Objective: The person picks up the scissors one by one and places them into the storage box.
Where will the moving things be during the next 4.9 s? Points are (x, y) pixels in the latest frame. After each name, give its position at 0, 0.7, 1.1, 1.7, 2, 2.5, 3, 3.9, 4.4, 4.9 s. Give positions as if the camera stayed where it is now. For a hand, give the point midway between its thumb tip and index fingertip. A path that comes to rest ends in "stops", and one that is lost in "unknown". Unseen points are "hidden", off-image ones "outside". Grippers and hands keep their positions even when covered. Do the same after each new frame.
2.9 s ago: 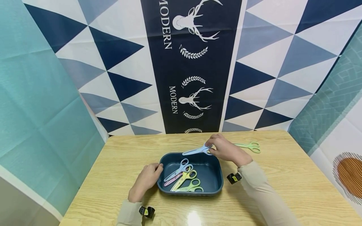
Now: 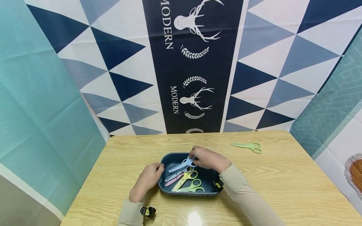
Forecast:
right hand: (197, 161) (197, 164) (195, 164) (194, 165) (193, 163) (194, 160) (201, 154) (217, 148) (220, 147) (222, 145)

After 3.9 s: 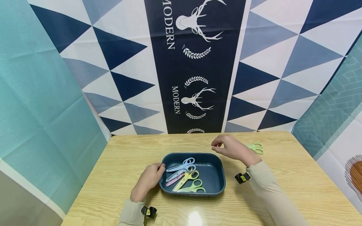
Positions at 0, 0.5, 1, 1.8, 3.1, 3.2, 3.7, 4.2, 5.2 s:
right hand: (218, 148) (221, 148) (224, 146) (229, 146) (240, 146) (240, 146) (243, 139) (247, 137) (256, 141)

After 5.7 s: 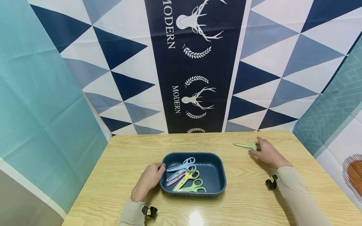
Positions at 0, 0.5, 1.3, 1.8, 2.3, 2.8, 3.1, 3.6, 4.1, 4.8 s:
light green scissors: (250, 146) (250, 146) (248, 148) (247, 148) (247, 149) (244, 151) (241, 151) (238, 150) (236, 148) (230, 146)
right hand: (259, 143) (261, 150) (259, 152) (258, 152) (257, 154) (254, 155) (251, 154) (249, 153) (245, 151) (240, 148)

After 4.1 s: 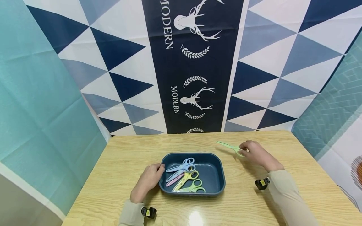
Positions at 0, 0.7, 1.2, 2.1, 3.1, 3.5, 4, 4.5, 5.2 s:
light green scissors: (234, 148) (229, 146) (225, 146) (219, 146) (214, 149) (211, 151) (208, 152) (202, 153) (195, 155)
right hand: (244, 151) (239, 148) (237, 148) (232, 149) (226, 151) (224, 153) (221, 154) (216, 154) (208, 156)

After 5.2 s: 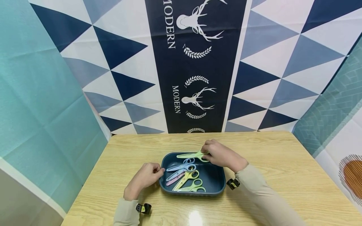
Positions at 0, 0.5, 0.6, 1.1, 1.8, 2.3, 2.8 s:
light green scissors: (195, 155) (191, 159) (189, 160) (186, 163) (183, 169) (184, 174) (183, 176)
right hand: (209, 156) (203, 160) (203, 160) (200, 163) (195, 169) (198, 175) (195, 175)

